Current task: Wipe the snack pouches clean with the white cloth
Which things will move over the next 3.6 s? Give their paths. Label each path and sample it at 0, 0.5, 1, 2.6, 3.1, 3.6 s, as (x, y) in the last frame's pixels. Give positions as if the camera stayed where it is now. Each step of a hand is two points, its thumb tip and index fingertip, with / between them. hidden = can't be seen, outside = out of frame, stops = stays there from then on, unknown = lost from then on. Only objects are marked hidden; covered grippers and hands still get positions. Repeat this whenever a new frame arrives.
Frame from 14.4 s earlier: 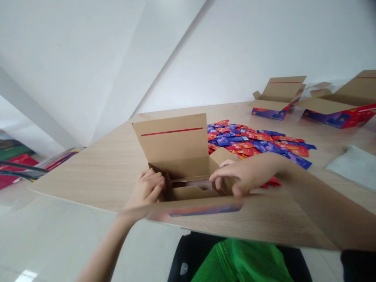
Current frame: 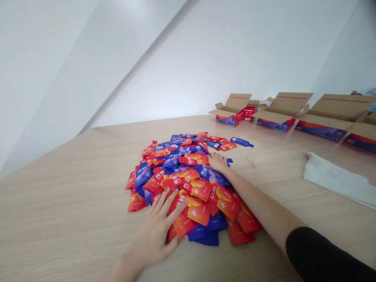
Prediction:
pile of red and blue snack pouches: (187, 182) (175, 187) (167, 191) (139, 170) (137, 176) (140, 189)
left hand: (173, 233)/(186, 203) (140, 239)/(151, 207) (106, 235)/(120, 207) unknown
right hand: (207, 160)/(209, 155) (182, 164)/(187, 158) (166, 164)/(175, 159) (204, 145)/(204, 141) (216, 131)/(218, 129) (187, 143)/(188, 139)

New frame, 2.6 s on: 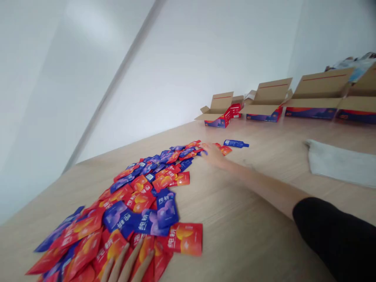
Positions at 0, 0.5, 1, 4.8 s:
pile of red and blue snack pouches: (132, 204) (135, 205) (133, 223) hidden
right hand: (196, 159)/(196, 154) (208, 138)/(209, 135) (180, 158)/(180, 153) (304, 243)/(269, 228)

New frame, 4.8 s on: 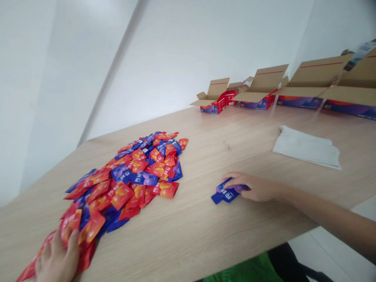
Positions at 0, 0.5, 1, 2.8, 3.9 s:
pile of red and blue snack pouches: hidden (120, 183) (135, 170) (153, 174) (156, 175)
blue snack pouch: (228, 191) (223, 198) (223, 198) hidden hidden
right hand: (240, 192)/(221, 184) (149, 216)/(138, 183) (165, 194)/(160, 169) (164, 143)/(165, 139) unknown

